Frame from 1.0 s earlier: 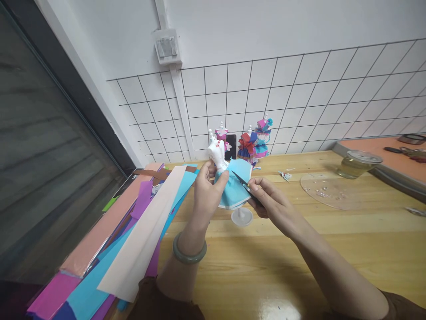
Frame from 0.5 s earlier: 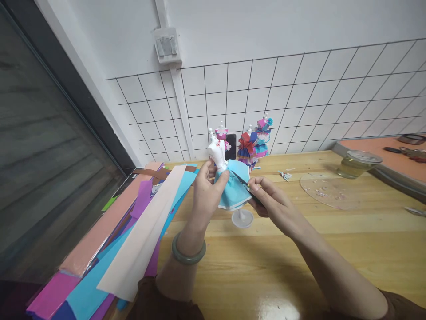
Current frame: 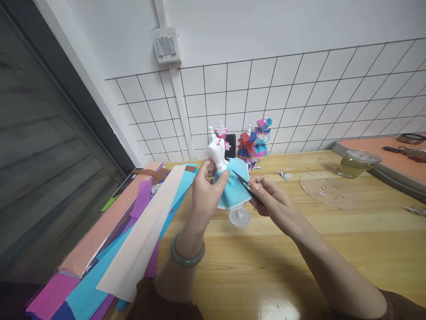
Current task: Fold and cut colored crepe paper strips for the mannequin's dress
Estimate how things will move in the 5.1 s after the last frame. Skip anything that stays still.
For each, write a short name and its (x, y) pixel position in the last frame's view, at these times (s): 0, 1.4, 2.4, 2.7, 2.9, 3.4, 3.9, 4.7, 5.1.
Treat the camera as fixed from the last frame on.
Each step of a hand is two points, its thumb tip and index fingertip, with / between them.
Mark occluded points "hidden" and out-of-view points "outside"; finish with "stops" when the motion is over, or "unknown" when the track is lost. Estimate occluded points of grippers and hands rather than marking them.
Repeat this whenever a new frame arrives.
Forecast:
white mini mannequin with blue skirt: (230, 182) (231, 182) (232, 184) (233, 186) (233, 186) (229, 177) (232, 182) (205, 176) (196, 176)
yellow and black thread snips: (246, 185) (247, 184) (246, 184) (247, 183) (246, 182) (247, 183) (248, 183) (246, 262) (223, 280)
small light blue crepe paper piece: hidden hidden (263, 151) (272, 149) (267, 156) (251, 203) (250, 239) (210, 286) (207, 276)
left hand: (229, 171)/(220, 157) (231, 172)/(220, 157) (233, 174)/(222, 156) (231, 173)/(223, 158) (232, 172)/(224, 158) (232, 173)/(225, 158) (230, 172)/(222, 158) (200, 166)/(193, 159) (191, 166)/(183, 161)
right hand: (252, 182)/(251, 190) (254, 183)/(254, 187) (253, 190)/(251, 186) (253, 192)/(252, 187) (252, 193)/(252, 188) (256, 194)/(252, 191) (251, 192)/(251, 187) (241, 298)/(243, 267) (234, 293)/(226, 280)

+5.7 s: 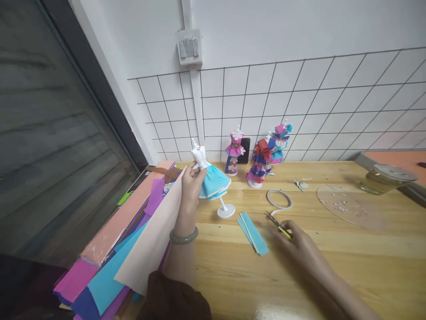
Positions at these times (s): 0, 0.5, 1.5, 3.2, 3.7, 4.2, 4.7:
white mini mannequin with blue skirt: (211, 180) (237, 191) (266, 218) (282, 217) (286, 239) (261, 239) (250, 226)
yellow and black thread snips: (280, 228) (293, 226) hidden hidden hidden hidden hidden
left hand: (206, 169)/(199, 160) (234, 180)/(231, 166) (265, 195)/(266, 184) (286, 225)/(293, 233) (267, 198)/(268, 187) (265, 201)/(257, 177) (261, 199)/(252, 177)
right hand: (275, 232)/(279, 232) (294, 230)/(299, 228) (274, 204)/(274, 186) (284, 195)/(280, 190) unknown

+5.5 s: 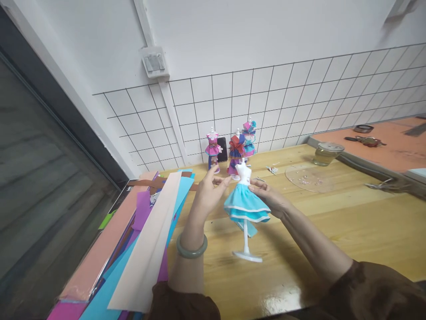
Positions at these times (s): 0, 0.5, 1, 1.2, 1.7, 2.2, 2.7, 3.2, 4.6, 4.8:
white mini mannequin with blue skirt: (244, 200) (258, 192) (262, 190) (262, 190) (260, 189) (258, 186) (238, 176) (231, 176) stops
small light blue crepe paper piece: (249, 228) (249, 228) (249, 228) (249, 228) (249, 228) (249, 228) (249, 228) (249, 228) (250, 213) (257, 211)
left hand: (231, 180)/(221, 165) (244, 189)/(250, 186) (246, 187)/(252, 183) (241, 185)/(249, 176) (252, 191)/(249, 188) (237, 190)/(240, 181) (213, 180)/(212, 172) (211, 181)/(210, 174) (237, 197)/(234, 205) (255, 203)/(249, 214)
right hand: (249, 188)/(245, 182) (262, 179)/(259, 178) (266, 178)/(263, 177) (267, 178)/(264, 179) (264, 180)/(256, 180) (267, 175)/(261, 176) (243, 174)/(248, 161) (235, 174)/(236, 159) (260, 216)/(257, 206) (265, 214)/(262, 205)

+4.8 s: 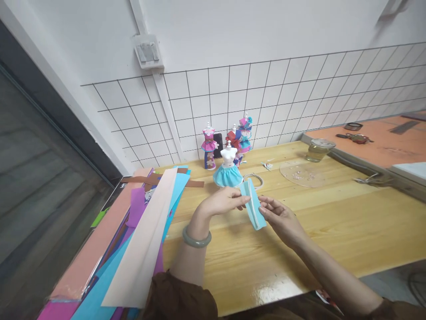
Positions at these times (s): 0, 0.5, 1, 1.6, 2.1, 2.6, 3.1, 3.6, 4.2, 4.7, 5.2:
small light blue crepe paper piece: (252, 204) (246, 209) (249, 210) (253, 211) (244, 227) stops
long pale pink crepe paper strip: (144, 240) (144, 240) (144, 240) (144, 240) (144, 240) (144, 240) (144, 240) (147, 238) (140, 231) (119, 223) (89, 212)
left hand: (250, 198)/(245, 209) (240, 200)/(237, 209) (242, 200)/(235, 208) (225, 200)/(223, 206) (226, 204)/(225, 211) (223, 212)/(219, 221) (218, 201)/(218, 211) (170, 205)/(162, 202) (146, 202)/(146, 203) (120, 204)/(121, 202) (87, 211)/(90, 210)
right hand: (260, 208)/(257, 200) (264, 204)/(252, 195) (260, 206)/(252, 203) (265, 224)/(257, 219) (254, 243)/(248, 237) (258, 235)/(253, 235) (259, 231)/(256, 233) (259, 234)/(256, 233) (259, 231)/(255, 232) (259, 231)/(255, 232) (259, 234)/(257, 233)

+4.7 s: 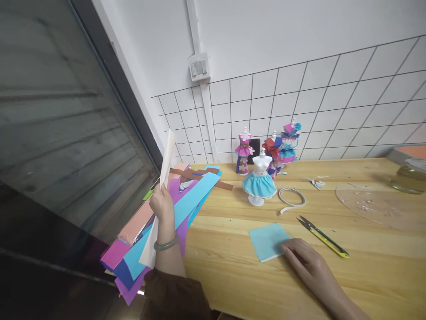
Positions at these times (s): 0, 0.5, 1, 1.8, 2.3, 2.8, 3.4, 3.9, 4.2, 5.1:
long pale pink crepe paper strip: (160, 200) (145, 187) (177, 217) (177, 197) (175, 190) (185, 210) (183, 226) stops
long blue crepe paper strip: (182, 208) (182, 208) (182, 208) (183, 197) (182, 191) (156, 237) (151, 248) stops
turquoise crepe paper rectangle with white edge: hidden hidden hidden hidden hidden hidden hidden (157, 218) (156, 222) (155, 233)
left hand: (162, 186)/(163, 185) (144, 186)/(145, 185) (196, 207)/(194, 203) (171, 207)/(173, 209) (166, 200)/(166, 203) (187, 219)/(186, 221) (157, 226)/(157, 226) (144, 215)/(147, 213) (145, 222)/(144, 216) (145, 237)/(146, 236)

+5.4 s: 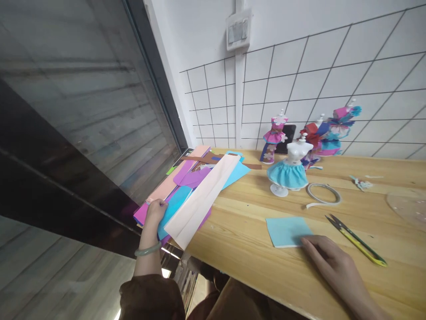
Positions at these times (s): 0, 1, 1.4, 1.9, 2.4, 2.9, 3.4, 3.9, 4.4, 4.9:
small light blue crepe paper piece: (290, 231) (290, 231) (305, 232) (311, 213) (309, 221) stops
turquoise crepe paper rectangle with white edge: (175, 204) (265, 222) (267, 228) (268, 225) (262, 224) (258, 221) (258, 221) (259, 222) (260, 220) (264, 221)
left hand: (166, 204)/(166, 207) (256, 210)/(249, 209) (263, 215)/(262, 213) (263, 215)/(261, 213) (260, 216)/(260, 212) (257, 213)/(257, 210) (255, 213)/(255, 210) (255, 214)/(254, 209) (258, 217)/(256, 207) (264, 216)/(260, 203)
right hand: (304, 245)/(300, 244) (314, 225)/(308, 219) (297, 224)/(290, 219) (326, 208)/(322, 208) (320, 212)/(313, 212) (319, 215)/(311, 212) (321, 214)/(315, 213) (319, 214)/(313, 213) (321, 214)/(313, 211) (325, 218)/(320, 208)

